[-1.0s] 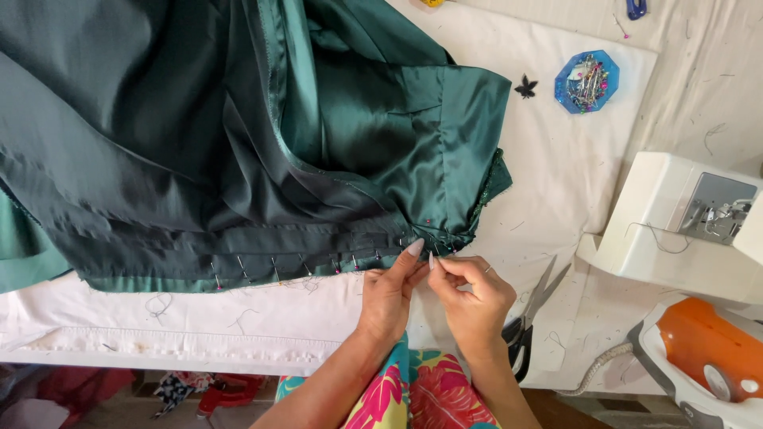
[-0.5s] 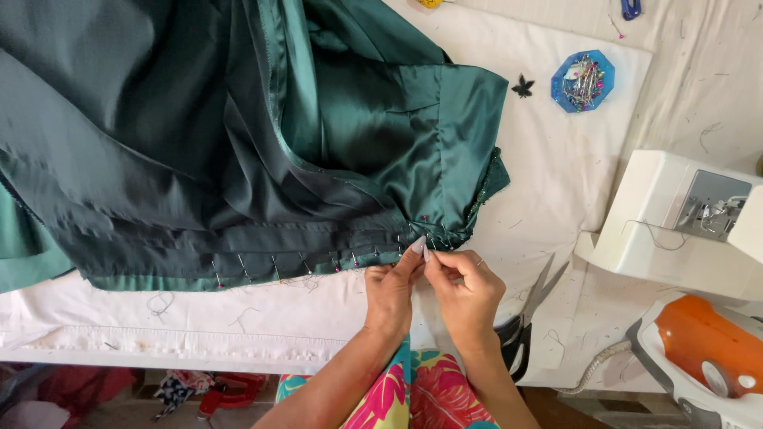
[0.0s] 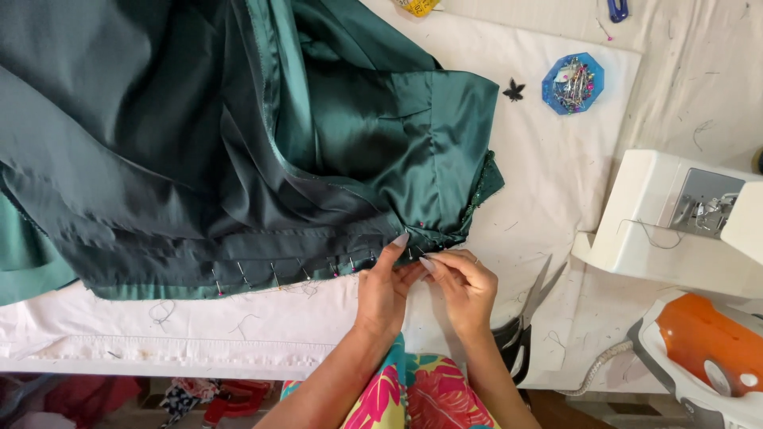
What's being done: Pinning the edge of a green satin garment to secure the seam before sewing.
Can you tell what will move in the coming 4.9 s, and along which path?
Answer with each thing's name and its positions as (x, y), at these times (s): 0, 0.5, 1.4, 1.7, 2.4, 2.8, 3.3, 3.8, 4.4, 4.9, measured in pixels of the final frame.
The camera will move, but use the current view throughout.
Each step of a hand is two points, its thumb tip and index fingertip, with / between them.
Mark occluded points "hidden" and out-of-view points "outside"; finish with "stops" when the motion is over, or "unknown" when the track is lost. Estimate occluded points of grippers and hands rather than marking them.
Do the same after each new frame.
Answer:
green satin garment: (248, 155) (246, 154) (249, 154) (249, 156) (262, 143) (246, 136) (250, 134) (226, 141) (146, 151) (58, 129)
left hand: (403, 236)/(408, 248) (404, 234)/(402, 255) (417, 236)/(420, 257) (419, 236)/(420, 261) (397, 246)/(402, 236) (373, 242)/(384, 246) (394, 261)/(397, 287) (366, 342)/(366, 315) (198, 319)/(204, 296) (178, 307)/(188, 276)
right hand: (429, 258)/(429, 254) (425, 256)/(427, 254) (435, 257)/(459, 261) (434, 257)/(459, 259) (474, 244)/(492, 248) (468, 233)/(429, 228) (479, 236)/(473, 225) (509, 212)/(469, 215) (486, 170)/(446, 158) outside

